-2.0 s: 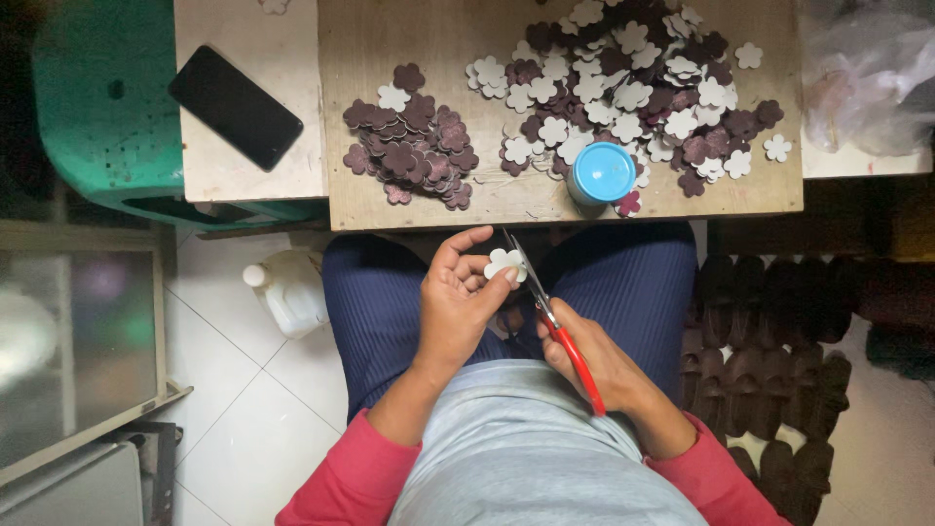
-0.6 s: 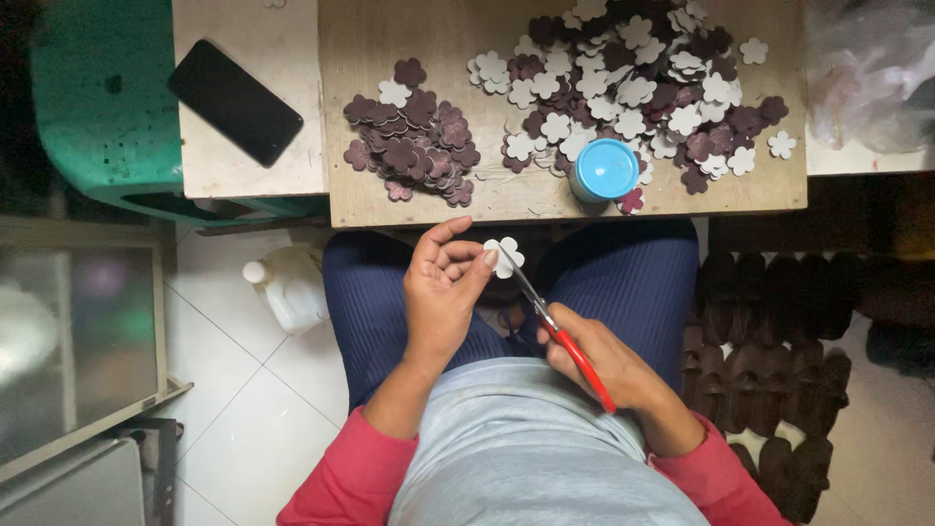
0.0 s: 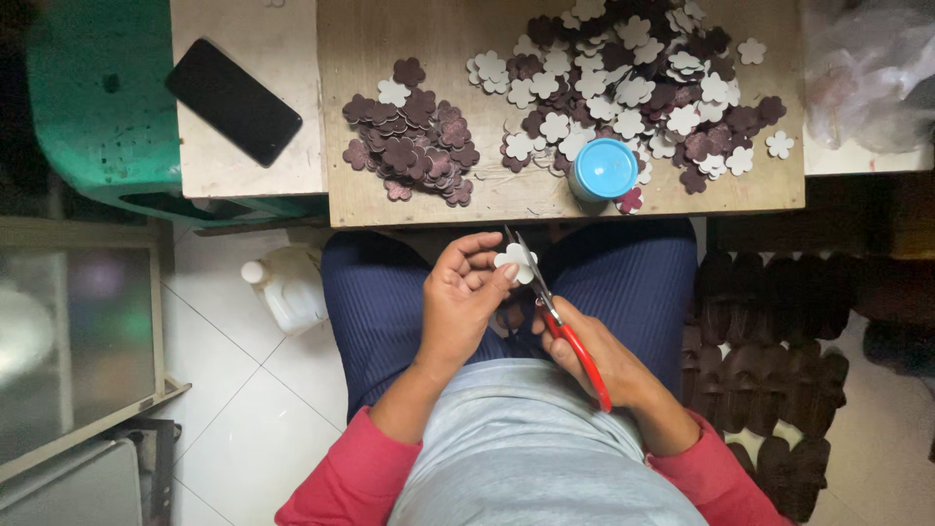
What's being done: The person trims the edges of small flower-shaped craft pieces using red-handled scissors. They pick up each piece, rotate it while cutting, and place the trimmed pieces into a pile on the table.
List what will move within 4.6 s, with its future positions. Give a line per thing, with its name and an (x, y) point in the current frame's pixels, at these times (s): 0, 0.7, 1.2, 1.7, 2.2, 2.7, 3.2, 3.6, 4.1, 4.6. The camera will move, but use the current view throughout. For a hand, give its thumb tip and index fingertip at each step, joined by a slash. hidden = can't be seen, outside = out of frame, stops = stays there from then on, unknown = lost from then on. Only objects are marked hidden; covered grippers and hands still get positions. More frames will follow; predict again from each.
red-handled scissors: (555, 319) (559, 318) (557, 318) (554, 317) (558, 317) (554, 319) (554, 324) (557, 305) (543, 300) (540, 305)
white flower cutout: (516, 263) (528, 277) (526, 277) (523, 275) (527, 284) (522, 285) (513, 288) (483, 242) (476, 243) (499, 259)
left hand: (510, 269)/(498, 237) (532, 284)/(523, 282) (531, 283)/(524, 281) (521, 276)/(517, 263) (532, 280)/(530, 267) (526, 279)/(523, 268) (516, 283)/(514, 274) (484, 250)/(472, 223) (476, 244)/(464, 222) (498, 259)/(491, 240)
right hand: (547, 347)/(540, 330) (548, 349)/(537, 310) (540, 347)/(540, 317) (539, 349)/(545, 326) (550, 347)/(536, 312) (544, 348)/(537, 319) (540, 347)/(554, 336) (548, 328)/(547, 325) (535, 328)/(529, 317) (540, 338)/(518, 315)

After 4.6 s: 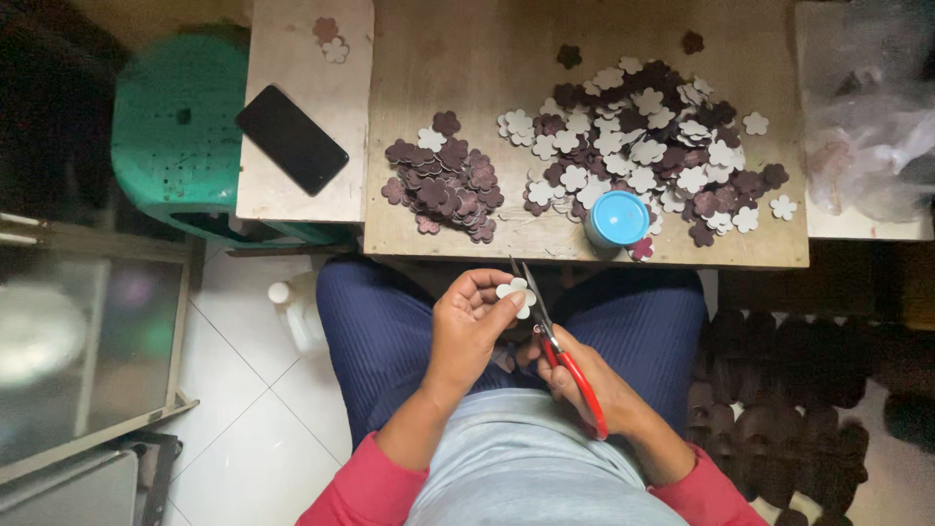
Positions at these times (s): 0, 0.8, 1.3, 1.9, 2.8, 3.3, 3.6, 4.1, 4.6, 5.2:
white flower cutout: (516, 297) (531, 309) (530, 312) (531, 312) (525, 312) (518, 309) (511, 303) (504, 297) (495, 297) (490, 296)
left hand: (516, 297)/(510, 279) (530, 306)/(523, 291) (531, 308)/(522, 296) (532, 310)/(522, 295) (527, 309)/(521, 291) (522, 305)/(515, 284) (512, 302)/(504, 276) (506, 294)/(501, 277) (495, 295)/(490, 276) (494, 295)/(486, 271)
right hand: (552, 374)/(530, 352) (552, 376)/(543, 352) (544, 379)/(550, 362) (544, 378)/(553, 364) (549, 377)/(557, 369) (552, 379)/(562, 372) (554, 370)/(565, 372) (544, 382)/(560, 365) (534, 382)/(569, 341) (537, 378)/(574, 346)

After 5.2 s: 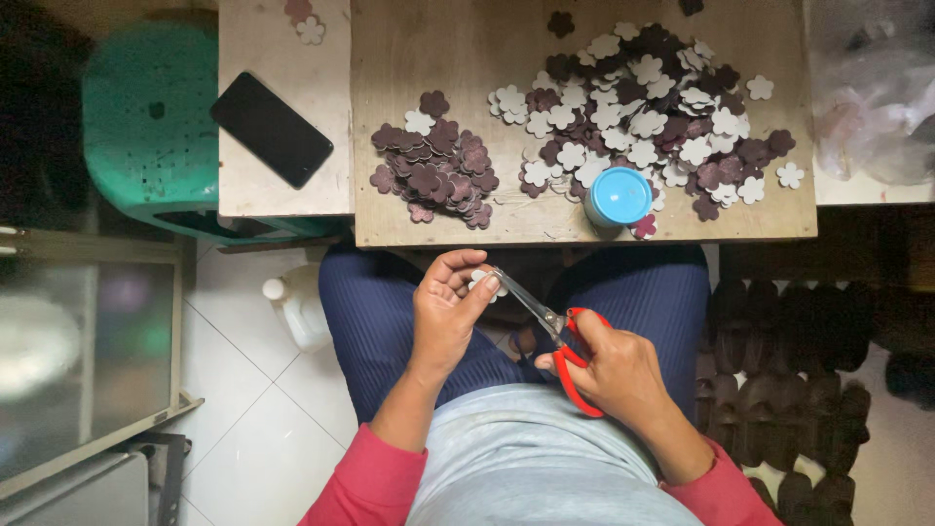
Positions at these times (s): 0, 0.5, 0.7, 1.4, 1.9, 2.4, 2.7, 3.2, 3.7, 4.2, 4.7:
red-handled scissors: (554, 332) (561, 336) (565, 333) (548, 335) (556, 327) (546, 331) (547, 331) (541, 330) (529, 323) (519, 332) (519, 332)
white flower cutout: (488, 283) (495, 286) (488, 281) (485, 261) (472, 261) (468, 249) (470, 250) (419, 153) (471, 87) (459, 107) (450, 108)
left hand: (492, 282)/(483, 257) (497, 287)/(490, 259) (489, 275)/(482, 255) (453, 264)/(466, 231) (464, 266)/(454, 236) (467, 261)/(441, 234) (465, 259)/(451, 237) (405, 166)/(394, 146) (456, 90)/(448, 73) (461, 117)/(442, 97) (480, 142)/(478, 121)
right hand: (540, 364)/(577, 330) (546, 364)/(584, 339) (550, 350)/(583, 340) (534, 354)/(568, 355) (541, 344)/(566, 350) (534, 346)/(562, 354) (533, 345)/(559, 353) (530, 345)/(552, 349) (520, 340)/(539, 336) (507, 346)/(533, 344) (506, 347)/(529, 345)

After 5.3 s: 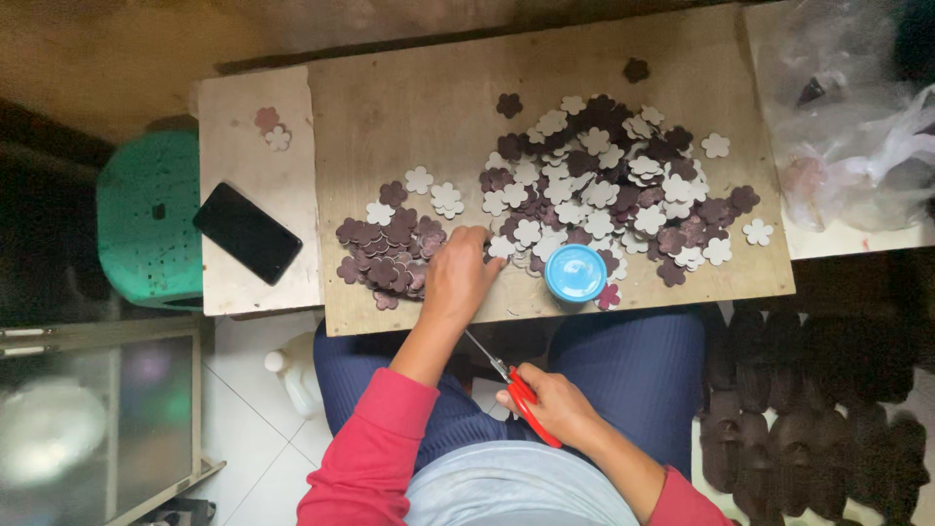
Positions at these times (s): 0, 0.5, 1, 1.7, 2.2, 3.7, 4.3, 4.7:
red-handled scissors: (511, 383) (507, 385) (518, 385) (665, 219) (669, 195) (784, 153) (595, 170) (670, 151)
heap of white and maroon flower cutouts: (600, 190) (600, 190) (600, 190) (600, 190) (600, 190) (619, 193) stops
left hand: (502, 260)/(484, 240) (509, 216)/(499, 192) (527, 205)/(521, 190) (526, 215)/(514, 186) (519, 231)/(502, 201) (549, 241)/(520, 197) (538, 234)/(510, 190) (567, 249)/(513, 187)
right hand: (498, 397)/(525, 394) (495, 399)/(523, 393) (507, 401)/(529, 395) (626, 241)/(675, 214) (642, 228)/(676, 199) (728, 177)/(759, 170) (589, 178)/(612, 170) (631, 190)/(663, 176)

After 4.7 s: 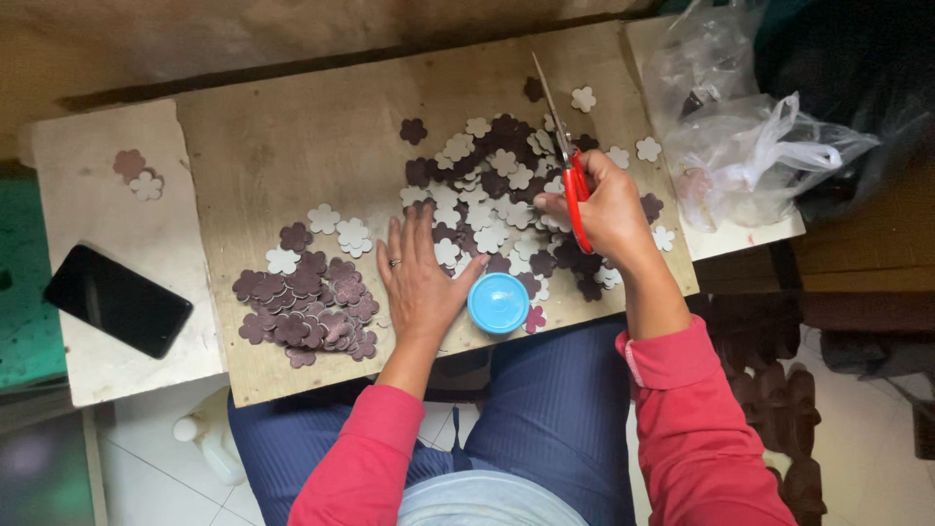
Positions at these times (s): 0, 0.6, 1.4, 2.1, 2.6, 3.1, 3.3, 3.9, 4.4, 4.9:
red-handled scissors: (568, 161) (491, 183) (582, 161) (535, 145) (500, 155) (563, 148) (592, 191) (585, 201) (559, 295) (619, 202)
heap of white and maroon flower cutouts: (523, 205) (527, 207) (516, 209) (520, 209) (519, 212) (511, 214) (508, 214) (512, 212) (502, 206) (502, 206)
left hand: (484, 263)/(423, 206) (425, 249)/(406, 208) (471, 253)/(430, 208) (462, 245)/(400, 203) (475, 252)/(410, 204) (457, 253)/(415, 206) (449, 255)/(419, 207) (471, 253)/(427, 209) (453, 247)/(428, 208) (435, 240)/(417, 202)
right hand: (537, 200)/(565, 184) (480, 231)/(510, 176) (562, 195)/(602, 172) (509, 186)/(557, 133) (504, 172)/(519, 142) (554, 189)/(563, 158) (580, 224)/(606, 193) (572, 216)/(601, 197) (546, 330)/(576, 290) (621, 225)/(645, 205)

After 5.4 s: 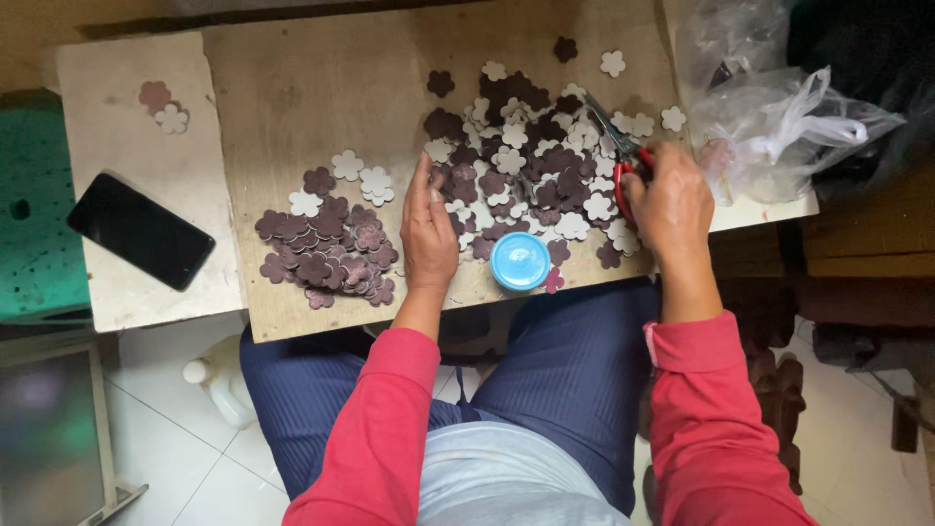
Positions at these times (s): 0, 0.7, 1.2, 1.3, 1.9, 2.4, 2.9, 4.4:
red-handled scissors: (625, 152) (635, 152) (635, 152) (635, 147) (677, 146) (612, 245) (490, 374) (484, 393)
white flower cutout: hidden hidden hidden hidden (473, 185) (479, 219) (444, 303) (452, 316)
left hand: (431, 192)/(424, 152) (443, 179)/(430, 138) (503, 209)/(489, 195) (501, 198)/(491, 196) (457, 179)/(472, 180) (481, 230)/(467, 195) (452, 314)/(437, 267) (452, 331)/(436, 294)
right hand: (630, 179)/(652, 155) (508, 282)/(527, 221) (615, 189)/(633, 165) (645, 186)/(667, 159) (655, 182)/(662, 191) (603, 258)/(594, 254) (503, 412)/(481, 356) (489, 428)/(483, 370)

